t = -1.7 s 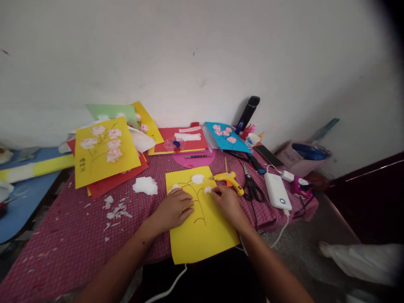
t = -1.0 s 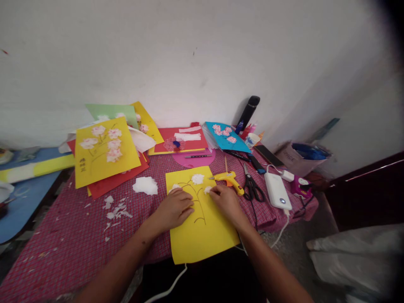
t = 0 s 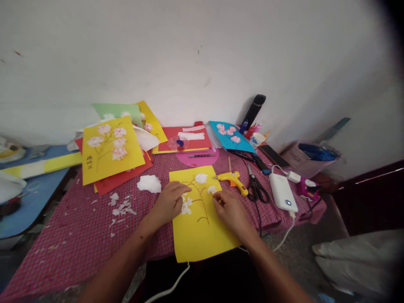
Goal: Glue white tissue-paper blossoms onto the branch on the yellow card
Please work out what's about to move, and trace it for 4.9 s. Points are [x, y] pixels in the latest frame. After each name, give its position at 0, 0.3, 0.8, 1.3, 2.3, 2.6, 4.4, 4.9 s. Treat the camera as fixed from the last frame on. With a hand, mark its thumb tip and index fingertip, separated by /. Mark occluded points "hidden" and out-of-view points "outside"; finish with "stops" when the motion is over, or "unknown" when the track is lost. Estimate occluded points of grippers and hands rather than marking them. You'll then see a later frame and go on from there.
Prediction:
white tissue-paper petal: hidden [189, 202] [188, 202] [191, 198] [198, 206] [213, 200] [212, 194] [212, 194]
left hand: [180, 196]/[193, 191] [178, 195]/[190, 189] [182, 194]/[190, 191] [184, 197]/[191, 194] [194, 207]/[198, 205] [196, 207]/[198, 207] [197, 210]/[198, 212] [196, 210]/[199, 211]
right hand: [215, 200]/[212, 200] [195, 206]/[193, 203] [195, 204]/[194, 205] [198, 202]/[196, 205] [199, 208]/[198, 211] [216, 203]/[214, 205] [218, 202]/[216, 201] [217, 200]/[214, 199]

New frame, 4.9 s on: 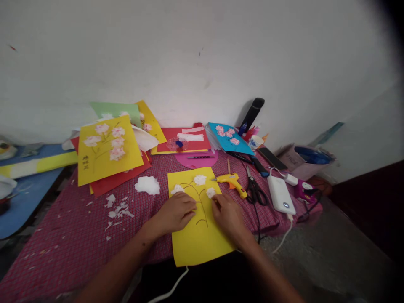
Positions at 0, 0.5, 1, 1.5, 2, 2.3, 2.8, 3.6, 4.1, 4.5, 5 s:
white tissue-paper petal: hidden hidden [186, 212] [194, 207] [194, 209] [192, 207] [195, 203] [193, 207] [194, 206] [196, 210] [205, 199]
left hand: [195, 213]/[198, 213] [189, 207]/[196, 207] [175, 194]/[184, 192] [188, 205]/[195, 204] [190, 205]/[195, 206] [189, 203]/[192, 205] [188, 202]/[191, 204] [192, 206]/[192, 210] [193, 208]/[194, 206] [193, 210]/[195, 212] [201, 200]/[202, 202]
right hand: [216, 202]/[213, 201] [217, 205]/[213, 200] [189, 216]/[187, 211] [195, 208]/[196, 211] [195, 208]/[194, 211] [191, 213]/[189, 210] [196, 206]/[195, 203] [197, 210]/[192, 207] [197, 208]/[193, 208] [196, 213]/[193, 212] [220, 212]/[217, 212]

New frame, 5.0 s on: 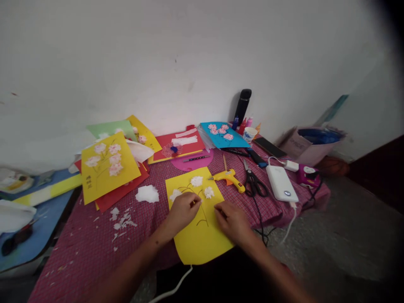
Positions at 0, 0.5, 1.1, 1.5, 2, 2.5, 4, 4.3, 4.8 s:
white tissue-paper petal: [201, 199] [205, 194] stops
right hand: [218, 211]/[215, 211] [218, 213]/[215, 214] [218, 213]/[215, 214] [216, 209]/[211, 205] [213, 207]/[211, 198] [213, 207]/[211, 198] [214, 207]/[213, 208] [215, 206]/[212, 203] [214, 198]/[209, 192]

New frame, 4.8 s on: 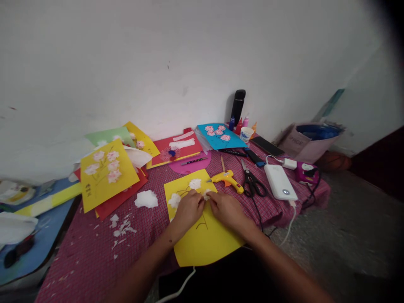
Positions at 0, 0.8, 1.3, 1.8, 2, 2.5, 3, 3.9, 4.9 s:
yellow hot glue gun: [227, 178] [227, 178] [224, 177] [226, 177] [230, 172] [214, 161] [200, 176] stops
left hand: [202, 200]/[203, 204] [202, 200]/[203, 205] [202, 201]/[202, 206] [198, 202]/[201, 206] [188, 201]/[195, 200] [190, 208]/[199, 203] [194, 211]/[200, 204] stops
right hand: [213, 201]/[208, 195] [212, 201]/[206, 195] [229, 182]/[234, 181] [232, 186]/[233, 185] [233, 182]/[234, 180] [212, 169]/[221, 166] [206, 180]/[209, 173] [208, 182]/[207, 176] [206, 180]/[206, 176]

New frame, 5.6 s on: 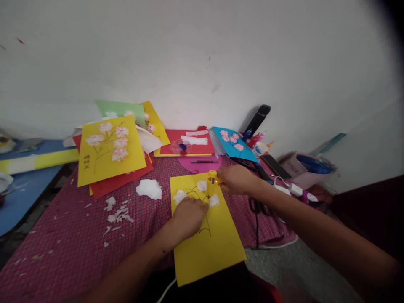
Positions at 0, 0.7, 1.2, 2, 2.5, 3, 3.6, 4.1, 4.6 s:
yellow hot glue gun: [213, 180] [215, 179] [216, 178] [218, 181] [218, 181] [241, 179] [238, 186] [233, 184] [233, 184]
left hand: [200, 213]/[205, 209] [200, 213]/[205, 209] [199, 213]/[206, 208] [199, 213]/[205, 208] [200, 214]/[206, 208] [199, 214]/[206, 208] [201, 211]/[207, 206] [177, 180]/[181, 178] [184, 192]/[189, 192]
right hand: [221, 184]/[222, 180] [224, 184]/[224, 179] [226, 183]/[226, 179] [229, 183]/[227, 180] [229, 183]/[227, 180] [243, 189]/[248, 187] [238, 197]/[237, 196] [235, 192]/[240, 194] [196, 225]/[195, 218]

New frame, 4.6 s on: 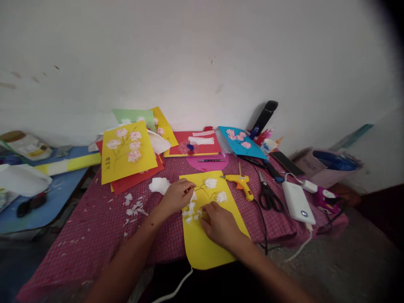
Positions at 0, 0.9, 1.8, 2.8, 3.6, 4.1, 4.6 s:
white tissue-paper petal: [197, 216] [206, 198] [209, 201] [210, 195] [222, 193] stops
left hand: [192, 188]/[197, 188] [206, 203]/[209, 197] [203, 203]/[210, 204] [207, 195]/[208, 196] [219, 190]/[218, 195] [218, 190]/[218, 196] [216, 191]/[217, 195]
right hand: [204, 219]/[203, 212] [209, 202]/[207, 203] [208, 203]/[209, 207] [235, 211]/[234, 210] [235, 214]/[232, 215] stops

